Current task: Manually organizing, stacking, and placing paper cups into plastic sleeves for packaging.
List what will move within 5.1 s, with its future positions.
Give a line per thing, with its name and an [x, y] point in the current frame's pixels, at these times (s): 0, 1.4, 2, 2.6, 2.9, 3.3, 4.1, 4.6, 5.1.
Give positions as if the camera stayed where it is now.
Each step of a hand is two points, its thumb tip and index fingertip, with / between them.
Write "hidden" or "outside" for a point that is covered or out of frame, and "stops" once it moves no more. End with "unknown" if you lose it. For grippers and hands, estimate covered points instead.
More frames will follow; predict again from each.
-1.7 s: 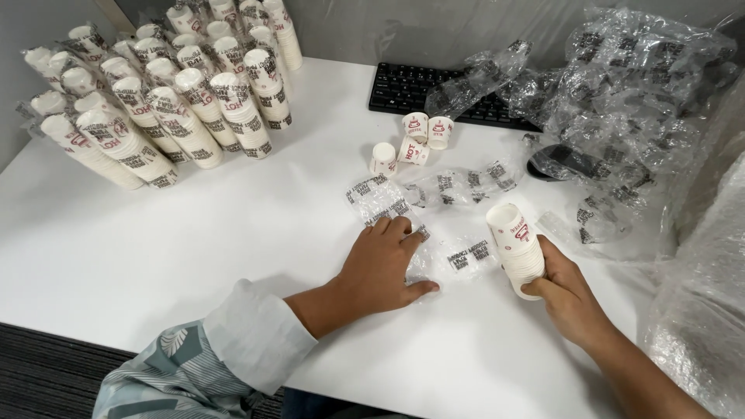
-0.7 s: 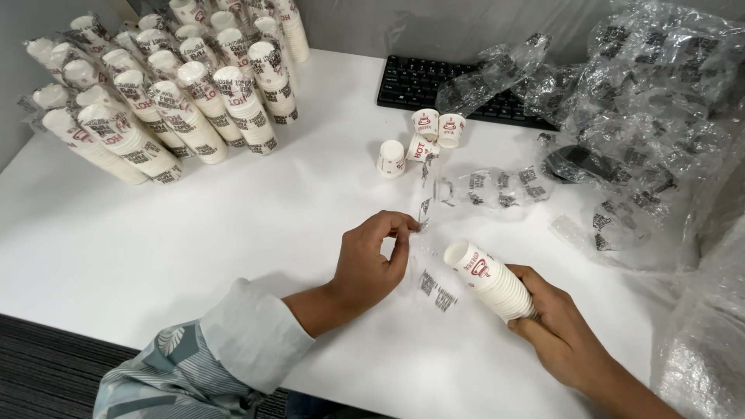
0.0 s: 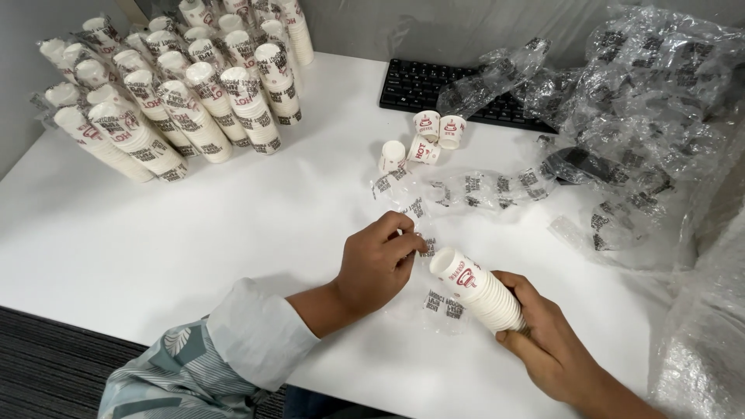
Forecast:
stack of white paper cups: [478, 292] [460, 311] [463, 306] [462, 292] [471, 288] [468, 287] [457, 299] [457, 291] [453, 278]
clear printed plastic sleeve: [423, 244] [423, 242] [430, 241] [405, 237] [407, 242] [408, 238] [413, 236] [400, 216] [373, 247]
left hand: [412, 247]/[418, 247] [426, 246]/[410, 252] [426, 264]/[423, 258] [402, 238]/[387, 218] [418, 266]/[410, 240] [408, 250]/[400, 252] [424, 266]/[421, 263] [427, 279]/[420, 261] [386, 249]/[373, 228]
right hand: [502, 332]/[484, 283] [477, 347]/[465, 290] [470, 335]/[475, 283] [470, 324]/[478, 272] [481, 319]/[488, 276] [477, 318]/[483, 271] [458, 329]/[465, 273] [458, 321]/[464, 266] [459, 306]/[470, 260]

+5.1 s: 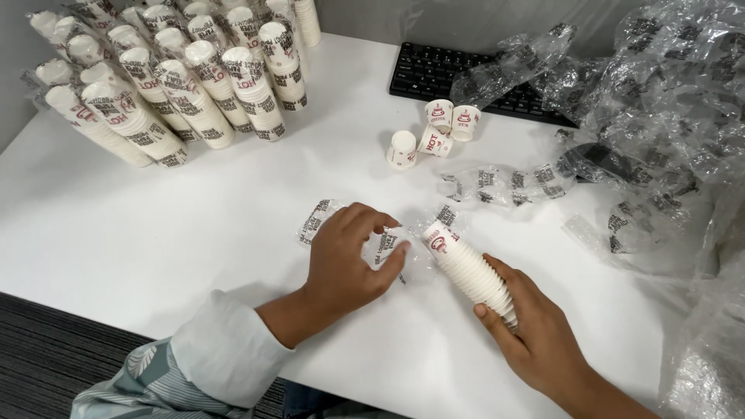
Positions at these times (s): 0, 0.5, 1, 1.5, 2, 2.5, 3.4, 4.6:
stack of white paper cups: [468, 274] [446, 273] [433, 269] [428, 270] [426, 272] [423, 285] [423, 259] [417, 272]
clear printed plastic sleeve: [387, 239] [371, 229] [365, 227] [366, 234] [369, 237] [377, 239] [400, 224] [390, 236]
left hand: [400, 242]/[388, 219] [379, 236]/[376, 237] [379, 238]/[379, 236] [378, 241]/[377, 239] [395, 258]/[393, 252] [403, 266]/[403, 262] [383, 243]/[375, 208] [400, 267]/[412, 233]
right hand: [473, 303]/[486, 256] [463, 298]/[460, 260] [446, 294]/[448, 252] [443, 299]/[442, 252] [436, 299]/[440, 257] [420, 313]/[419, 236] [445, 277]/[432, 237] [429, 304]/[438, 253]

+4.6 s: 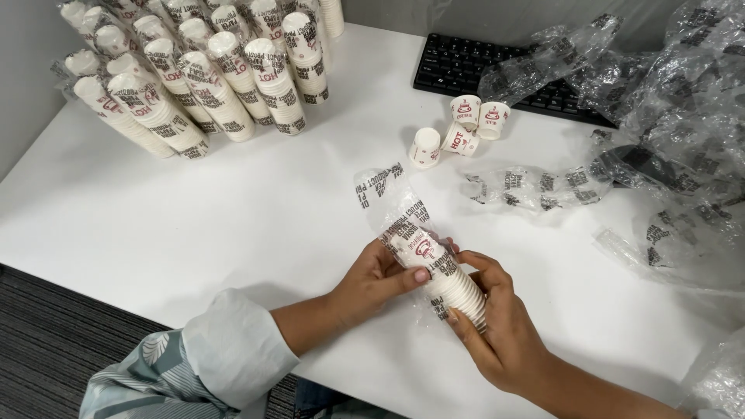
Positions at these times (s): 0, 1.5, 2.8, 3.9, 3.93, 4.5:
stack of white paper cups: [442, 277] [452, 278] [450, 267] [448, 271] [450, 274] [443, 262]
clear printed plastic sleeve: [416, 239] [437, 246] [423, 233] [428, 244] stops
left hand: [425, 272]/[438, 236] [424, 270]/[418, 256] [430, 251]/[458, 242] [436, 255]/[438, 233] [433, 253]/[437, 231] [440, 263]/[442, 241]
right hand: [454, 311]/[465, 258] [480, 289]/[461, 255] [461, 297]/[484, 255] [502, 293]/[491, 256] [502, 301]/[489, 256] [464, 312]/[487, 253]

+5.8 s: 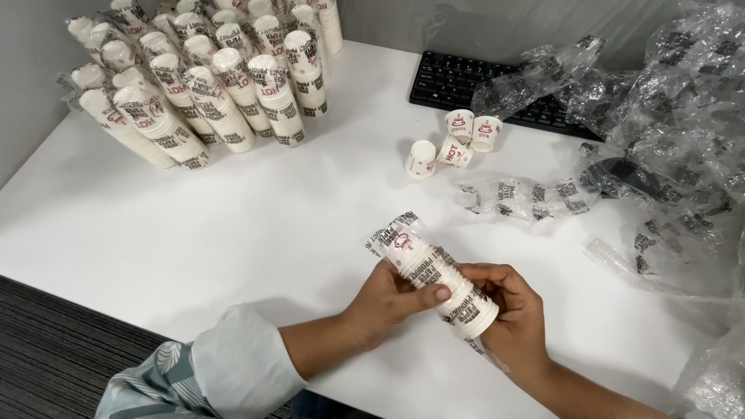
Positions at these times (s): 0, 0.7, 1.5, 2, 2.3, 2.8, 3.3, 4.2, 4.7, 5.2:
stack of white paper cups: [440, 280] [411, 250] [411, 254] [423, 257] [425, 261] [435, 272] [437, 271] [430, 265] [435, 268] [442, 262]
clear printed plastic sleeve: [433, 276] [411, 250] [411, 254] [421, 256] [425, 264] [434, 278] [437, 277] [430, 268] [434, 273] [442, 269]
left hand: [442, 288]/[446, 268] [424, 254]/[427, 252] [428, 264]/[426, 253] [438, 277]/[442, 264] [434, 276]/[442, 264] [437, 269]/[461, 272] [437, 269]/[459, 275] [420, 253]/[451, 267] [424, 256]/[453, 278] [446, 298]/[422, 223]
right hand: [457, 304]/[466, 274] [457, 314]/[473, 299] [460, 313]/[470, 307] [452, 315]/[476, 296] [507, 298]/[501, 290] [465, 308]/[465, 299] [473, 302]/[471, 300] [478, 297]/[490, 290] [461, 308]/[464, 297] [473, 287]/[476, 271]

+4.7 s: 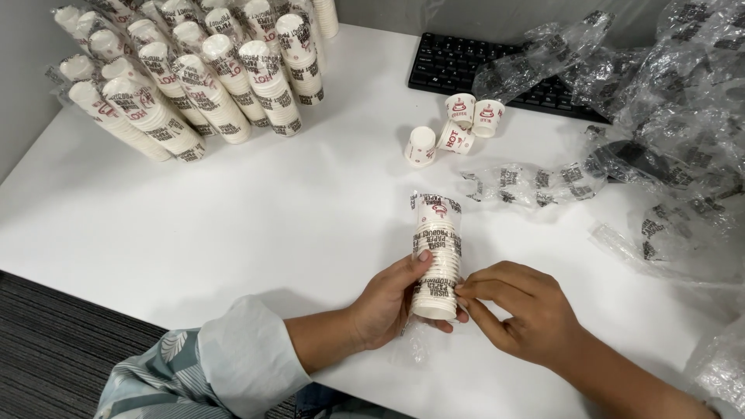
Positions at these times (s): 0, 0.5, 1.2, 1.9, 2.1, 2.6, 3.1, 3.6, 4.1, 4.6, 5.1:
stack of white paper cups: [436, 260] [443, 253] [451, 258] [451, 258] [452, 259] [454, 244] [455, 242] [477, 251] [449, 270] [446, 272] [421, 245]
clear printed plastic sleeve: [435, 265] [443, 260] [451, 263] [449, 264] [449, 264] [453, 255] [454, 254] [477, 260] [449, 271] [445, 272] [423, 253]
left hand: [425, 248]/[455, 269] [447, 292]/[423, 213] [432, 283]/[449, 239] [435, 291]/[450, 237] [428, 291]/[448, 236] [436, 284]/[452, 253] [442, 295]/[446, 291] [452, 301]/[453, 296] [425, 264]/[412, 227] [441, 284]/[444, 244] [398, 230]/[428, 222]
right hand: [463, 301]/[466, 290] [476, 279]/[478, 263] [471, 290]/[481, 274] [463, 298]/[474, 284] [470, 295]/[476, 281] [464, 304]/[478, 274] [454, 305]/[486, 233] [471, 289]/[490, 223] [475, 289]/[479, 268] [469, 298]/[491, 279] [460, 376]/[441, 290]

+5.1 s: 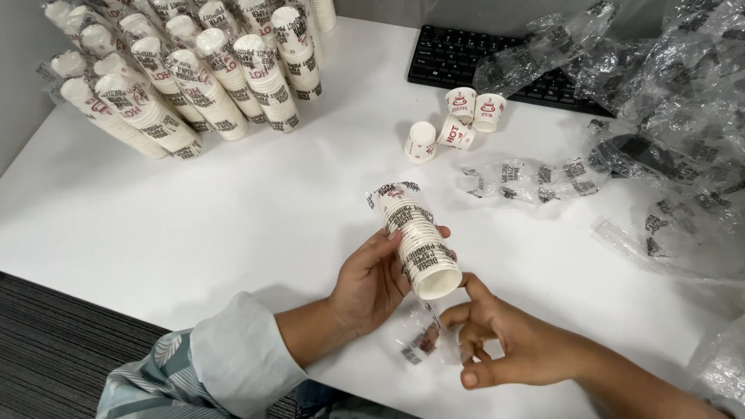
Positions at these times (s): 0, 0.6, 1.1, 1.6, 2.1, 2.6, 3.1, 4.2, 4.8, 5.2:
stack of white paper cups: [419, 243] [423, 242] [422, 244] [436, 254] [433, 253] [434, 256] [444, 248] [444, 249] [447, 247] [434, 238]
clear printed plastic sleeve: [421, 251] [425, 259] [423, 258] [436, 264] [433, 263] [434, 265] [442, 255] [444, 253] [447, 251] [434, 238]
left hand: [396, 229]/[427, 220] [401, 233]/[432, 213] [400, 234]/[434, 215] [418, 245]/[439, 230] [413, 243]/[433, 234] [416, 247]/[432, 237] [438, 290]/[424, 212] [439, 283]/[445, 226] [445, 302]/[445, 226] [424, 294]/[439, 232]
right hand: [460, 376]/[440, 288] [482, 311]/[473, 312] [474, 320]/[473, 301] [467, 292]/[470, 286] [473, 287]/[478, 272] [467, 290]/[477, 285] [478, 287]/[469, 279] [467, 290]/[475, 271] [485, 296]/[488, 276] [442, 308]/[470, 254]

